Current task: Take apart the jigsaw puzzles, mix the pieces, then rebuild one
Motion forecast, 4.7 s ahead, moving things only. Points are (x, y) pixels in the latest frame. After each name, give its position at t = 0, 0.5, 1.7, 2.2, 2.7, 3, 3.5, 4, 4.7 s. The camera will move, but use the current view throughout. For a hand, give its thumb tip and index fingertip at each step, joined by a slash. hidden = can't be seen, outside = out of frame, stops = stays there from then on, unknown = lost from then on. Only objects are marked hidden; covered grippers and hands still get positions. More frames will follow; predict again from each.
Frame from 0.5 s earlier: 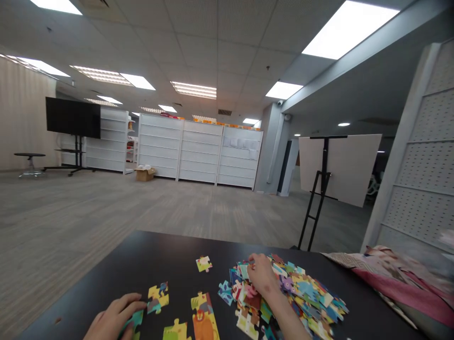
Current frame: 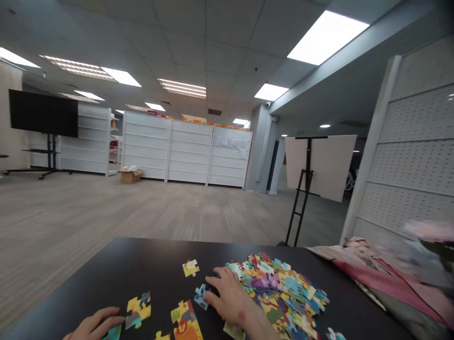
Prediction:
pile of colorful jigsaw pieces: (277, 295) (279, 306) (288, 325) (266, 272) stops
cream, teal and red jigsaw piece: hidden hidden hidden (264, 259) (250, 243) (217, 249) (177, 248) (188, 253) (194, 256)
green, teal and cream jigsaw piece: hidden hidden hidden hidden hidden hidden (278, 250) (200, 271) (200, 277)
right hand: (207, 302)/(206, 283) outside/(272, 308) (315, 311)/(301, 305) (262, 256)/(268, 260) (250, 238)/(247, 236) (252, 242)/(250, 234) (272, 241)/(277, 244) (205, 264)/(209, 255) (202, 273)/(208, 272)

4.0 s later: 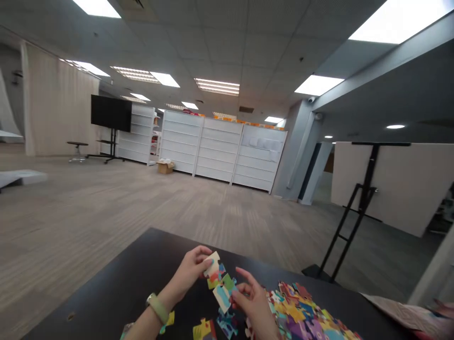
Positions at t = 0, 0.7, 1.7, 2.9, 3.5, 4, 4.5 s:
cream, teal and red jigsaw piece: (214, 268) (220, 274) (220, 271) (225, 291) (225, 291) (224, 292) (192, 265)
green, teal and cream jigsaw piece: (225, 293) (224, 300) (231, 293) (243, 301) (243, 300) (243, 300) (244, 290)
left hand: (215, 259)/(211, 256) (223, 268)/(220, 264) (228, 279)/(227, 270) (227, 303)/(232, 290) (231, 302)/(231, 289) (228, 291)/(230, 288) (193, 266)/(196, 258)
right hand: (232, 288)/(235, 276) (228, 298)/(233, 295) (232, 294)/(232, 290) (241, 296)/(241, 292) (240, 295)/(241, 293) (241, 294)/(241, 293) (248, 288)/(244, 279)

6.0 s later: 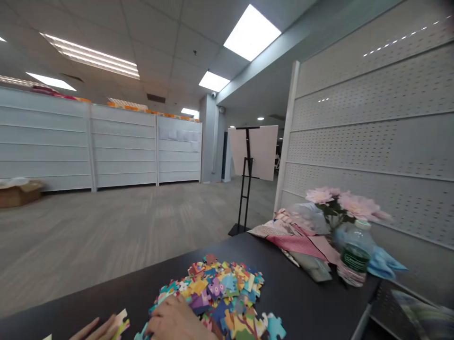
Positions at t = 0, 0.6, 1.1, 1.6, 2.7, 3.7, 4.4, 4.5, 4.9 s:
pile of colorful jigsaw pieces: (216, 297) (209, 301) (220, 296) (229, 299) (207, 266) stops
light blue and yellow jigsaw piece: hidden hidden hidden hidden (243, 255) outside outside stops
lime, cream and pink jigsaw piece: hidden hidden (151, 310) (165, 303) stops
right hand: outside/(148, 336) (240, 255)/(231, 253) (242, 333)/(232, 305) (253, 277)/(241, 261) (243, 254)/(245, 254) outside outside outside outside

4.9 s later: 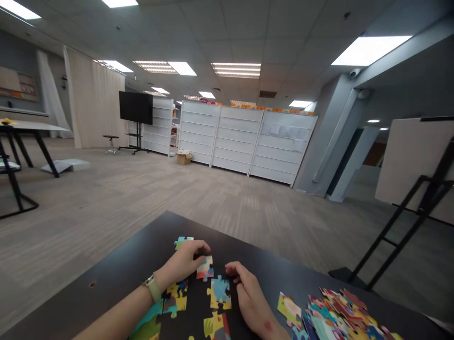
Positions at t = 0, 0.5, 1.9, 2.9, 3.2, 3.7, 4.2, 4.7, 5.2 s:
green, teal and cream jigsaw piece: (184, 243) (186, 241) (232, 286) (233, 276) (234, 276) (235, 273) (234, 279) (234, 279) (236, 267)
light blue and yellow jigsaw piece: (220, 293) (220, 293) (218, 285) (220, 293) (219, 293) (215, 285) (213, 280) (217, 282) (219, 287)
left hand: (206, 255)/(209, 252) (181, 249)/(187, 235) (221, 305)/(226, 274) (220, 314)/(224, 279) (222, 313)/(224, 277) (216, 299)/(218, 270) (212, 290)/(214, 267) (215, 277)/(216, 266) (212, 295)/(219, 274)
right hand: (239, 287)/(226, 271) (241, 283)/(229, 269) (233, 280)/(229, 279) (238, 267)/(235, 257) (237, 287)/(231, 260) (238, 284)/(233, 272) (242, 293)/(232, 272) (244, 293)/(232, 272) (240, 277)/(235, 272)

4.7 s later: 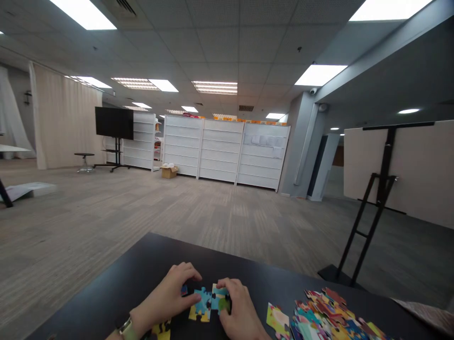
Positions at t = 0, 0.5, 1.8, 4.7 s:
pile of colorful jigsaw pieces: (333, 317) (333, 317) (333, 317) outside
green, teal and cream jigsaw piece: (220, 297) (222, 284) (214, 283) (241, 299)
light blue and yellow jigsaw piece: (201, 304) (205, 309) (209, 310) (216, 316)
left hand: (198, 300)/(200, 286) (197, 321)/(203, 295) (205, 330)/(210, 297) outside
right hand: (230, 311)/(217, 290) (226, 294)/(221, 289) (225, 289)/(212, 289) outside

